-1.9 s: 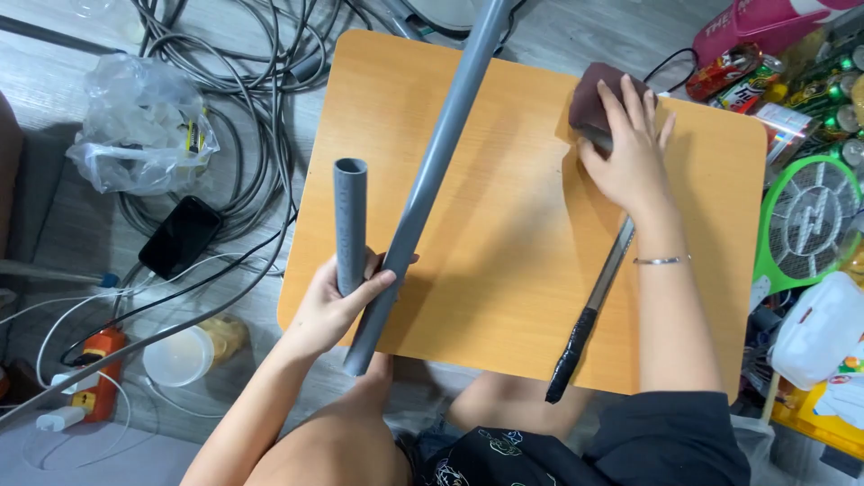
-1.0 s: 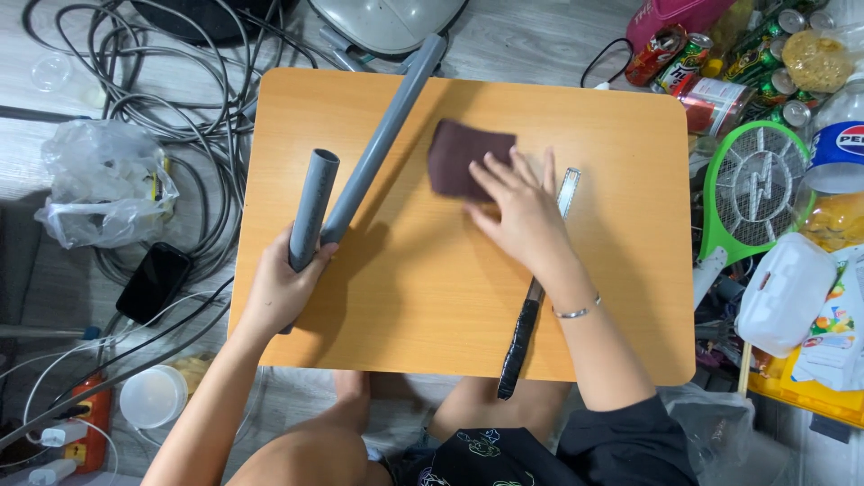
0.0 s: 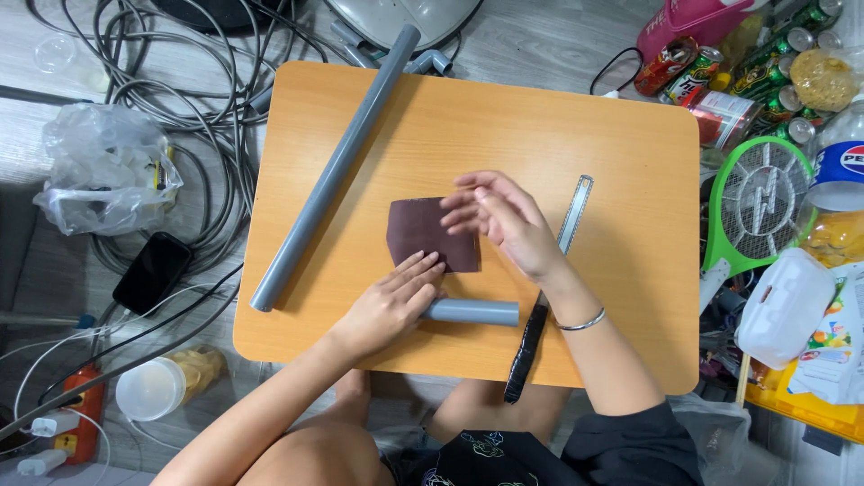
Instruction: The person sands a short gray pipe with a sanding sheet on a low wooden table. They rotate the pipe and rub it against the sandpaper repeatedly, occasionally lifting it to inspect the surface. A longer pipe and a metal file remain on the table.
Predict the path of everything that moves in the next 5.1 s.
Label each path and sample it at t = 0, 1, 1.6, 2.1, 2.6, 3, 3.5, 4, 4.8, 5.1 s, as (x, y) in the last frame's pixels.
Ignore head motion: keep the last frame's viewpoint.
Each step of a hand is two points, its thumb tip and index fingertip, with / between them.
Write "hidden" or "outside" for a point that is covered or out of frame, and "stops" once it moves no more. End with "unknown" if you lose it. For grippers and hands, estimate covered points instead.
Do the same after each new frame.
short gray pipe: (462, 312) (445, 263) (456, 238) (486, 211) (478, 228) (463, 239) (444, 265) (458, 241) (458, 251) (465, 244)
maroon sandpaper sheet: (433, 235) (439, 240) (427, 235) (426, 239) (435, 254) (441, 262) (427, 262) stops
left hand: (432, 294)/(436, 290) (428, 298)/(422, 269) (435, 289)/(440, 264) (430, 282)/(427, 251) (435, 295)/(436, 264) (441, 300)/(436, 271) (438, 299)/(427, 273) stops
right hand: (481, 191)/(459, 181) (424, 278)/(416, 267) (439, 250)/(440, 241) (492, 196)/(468, 203) (441, 238)/(453, 228) (427, 226)/(438, 222) (446, 257)/(435, 259) (465, 245)/(447, 246) (469, 253)/(441, 259) (483, 240)/(449, 251)

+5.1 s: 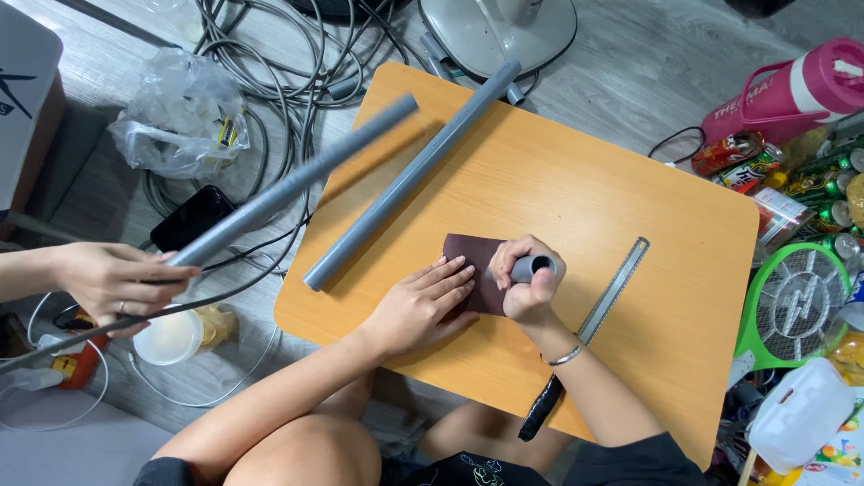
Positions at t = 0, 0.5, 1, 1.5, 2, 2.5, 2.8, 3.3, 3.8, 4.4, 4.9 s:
short gray pipe: (527, 270) (513, 285) (520, 270) (522, 257) (496, 270) (507, 272) (500, 274) (519, 263) (515, 261) (503, 278) (497, 297)
left hand: (477, 313)/(472, 287) (476, 313)/(468, 279) (479, 313)/(463, 279) (472, 310)/(458, 277) (470, 303)/(453, 277) (472, 309)/(462, 244) (471, 313)/(460, 245) (471, 314)/(461, 248) (472, 310)/(461, 244) (469, 319)/(460, 250) (470, 320)/(463, 252)
right hand: (550, 270)/(505, 272) (541, 289)/(495, 297) (552, 280)/(503, 275) (559, 262)/(507, 262) (539, 264)/(484, 276) (540, 270)/(492, 278) (537, 268)/(484, 284) (540, 269)/(500, 267) (539, 268)/(493, 272) (525, 285)/(479, 294) (531, 306)/(483, 302)

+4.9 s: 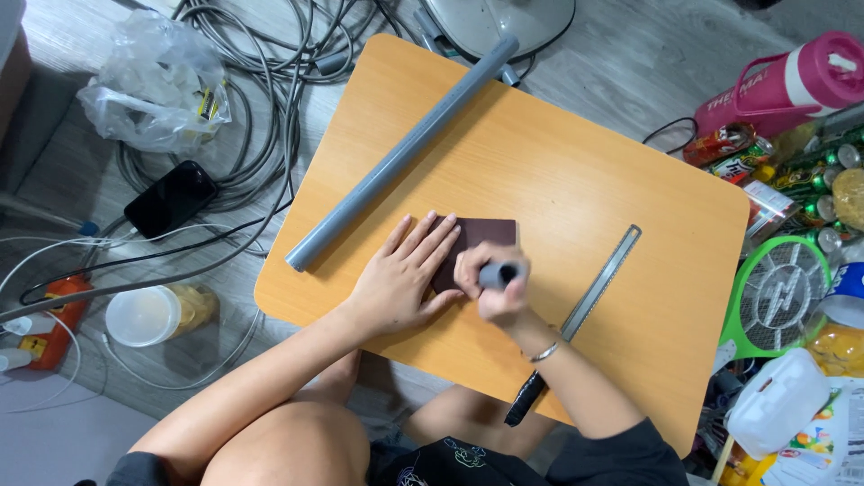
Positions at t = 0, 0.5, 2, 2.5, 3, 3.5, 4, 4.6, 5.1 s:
short gray pipe: (493, 275) (510, 259) (537, 227) (545, 230) (516, 243) (514, 258) (520, 244) (506, 236) (485, 181)
maroon sandpaper sheet: (475, 257) (475, 257) (480, 256) (480, 256) (479, 256) (479, 256) (480, 258) (486, 255) (481, 235)
left hand: (464, 299)/(459, 231) (466, 300)/(458, 231) (468, 297)/(462, 228) (470, 299)/(463, 229) (468, 299)/(463, 230) (470, 301)/(463, 230) (467, 300)/(460, 230) (512, 265)/(518, 231) (499, 208)/(505, 180)
right hand: (528, 283)/(478, 281) (541, 265)/(488, 273) (581, 162)/(534, 183) (569, 175)/(548, 192) (487, 230)/(497, 235) (492, 247)/(499, 279) (514, 220)/(504, 250) (518, 266)/(514, 204) (473, 282)/(491, 208)

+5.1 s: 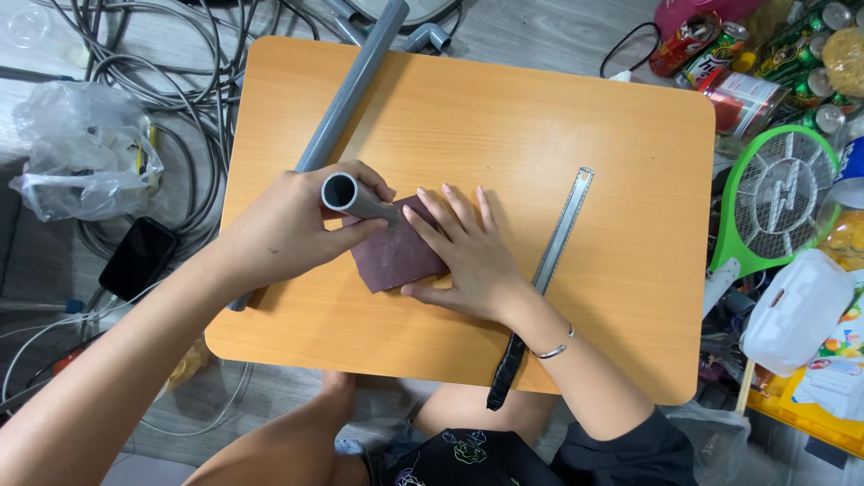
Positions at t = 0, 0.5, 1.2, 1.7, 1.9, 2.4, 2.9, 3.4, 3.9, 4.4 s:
short gray pipe: (362, 201) (373, 208) (376, 210) (385, 197) (384, 198) (388, 202) (392, 237) (412, 218) (405, 224) (422, 209)
left hand: (384, 226)/(385, 194) (398, 223)/(401, 196) (394, 230)/(396, 205) (386, 226)/(394, 184) (384, 223)/(394, 185) (388, 230)/(389, 207) (401, 265)/(381, 214) (412, 281)/(375, 209) (407, 277)/(367, 206) (407, 274)/(366, 204)
right hand: (403, 295)/(406, 213) (401, 282)/(407, 200) (394, 282)/(401, 201) (387, 282)/(399, 208) (386, 282)/(398, 209) (397, 242)/(427, 150) (358, 243)/(373, 232) (374, 225)/(388, 220) (380, 228)/(409, 235) (384, 213)/(399, 204)

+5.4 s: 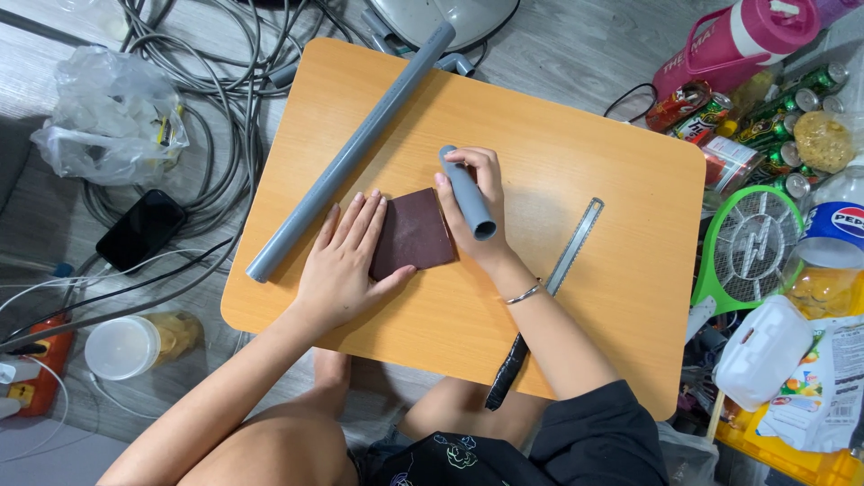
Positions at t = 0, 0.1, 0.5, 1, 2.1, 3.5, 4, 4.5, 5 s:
short gray pipe: (467, 193) (464, 199) (460, 201) (456, 198) (507, 177) (424, 224) (428, 230) (463, 188) (442, 205)
maroon sandpaper sheet: (412, 234) (410, 234) (410, 234) (409, 235) (402, 239) (398, 253) (409, 254) (422, 249) (435, 237)
left hand: (414, 271)/(383, 201) (413, 272)/(382, 201) (411, 271)/(382, 201) (411, 271)/(381, 200) (403, 282)/(393, 212) (355, 254)/(372, 202) (374, 229)/(388, 232) (382, 262)/(388, 241) (436, 324)/(431, 277)
right hand: (440, 170)/(449, 157) (434, 178)/(438, 177) (427, 189)/(439, 210) (418, 186)/(436, 205) (514, 154)/(480, 183) (403, 213)/(415, 241) (412, 219)/(433, 243) (445, 178)/(441, 186) (414, 209)/(424, 203)

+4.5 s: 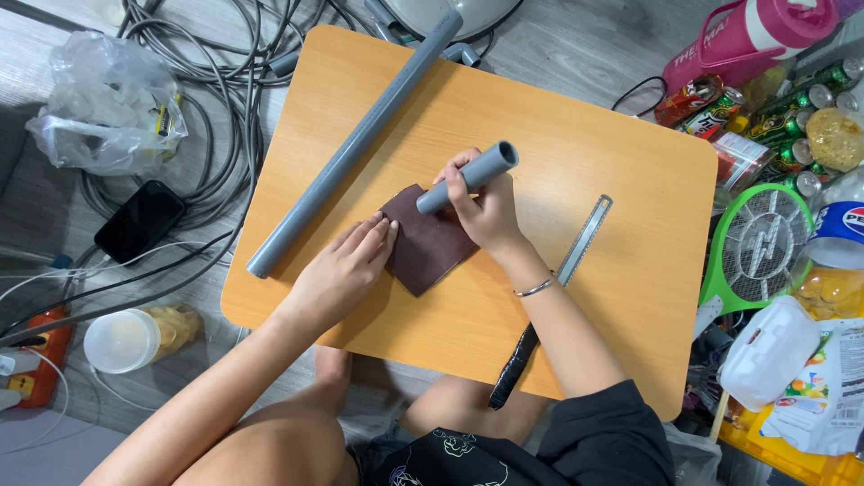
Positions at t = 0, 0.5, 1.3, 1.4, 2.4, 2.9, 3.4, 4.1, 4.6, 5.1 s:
short gray pipe: (467, 178) (445, 195) (434, 224) (436, 225) (437, 217) (440, 247) (435, 215) (431, 209) (431, 212) (422, 206)
maroon sandpaper sheet: (425, 240) (438, 228) (443, 223) (443, 224) (443, 225) (438, 222) (435, 223) (437, 213) (430, 215) (444, 208)
saw blade with black taped handle: (551, 300) (551, 300) (551, 300) (551, 300) (551, 300) (551, 300) (551, 300) (551, 300) (595, 243) (600, 228)
left hand: (384, 253)/(391, 232) (439, 316)/(434, 268) (428, 305)/(429, 272) (427, 304)/(429, 273) (420, 302)/(425, 276) (417, 298)/(421, 275) (417, 298)/(421, 274) (415, 289)/(424, 266) (415, 287)/(426, 265) (412, 280)/(426, 264)
right hand: (449, 168)/(445, 176) (417, 200)/(428, 193) (405, 220)/(423, 219) (408, 225)/(428, 227) (412, 226)/(427, 231) (405, 225)/(422, 223) (409, 205)/(422, 207) (431, 209)/(437, 195) (414, 207)/(427, 189) (410, 231)/(439, 237)

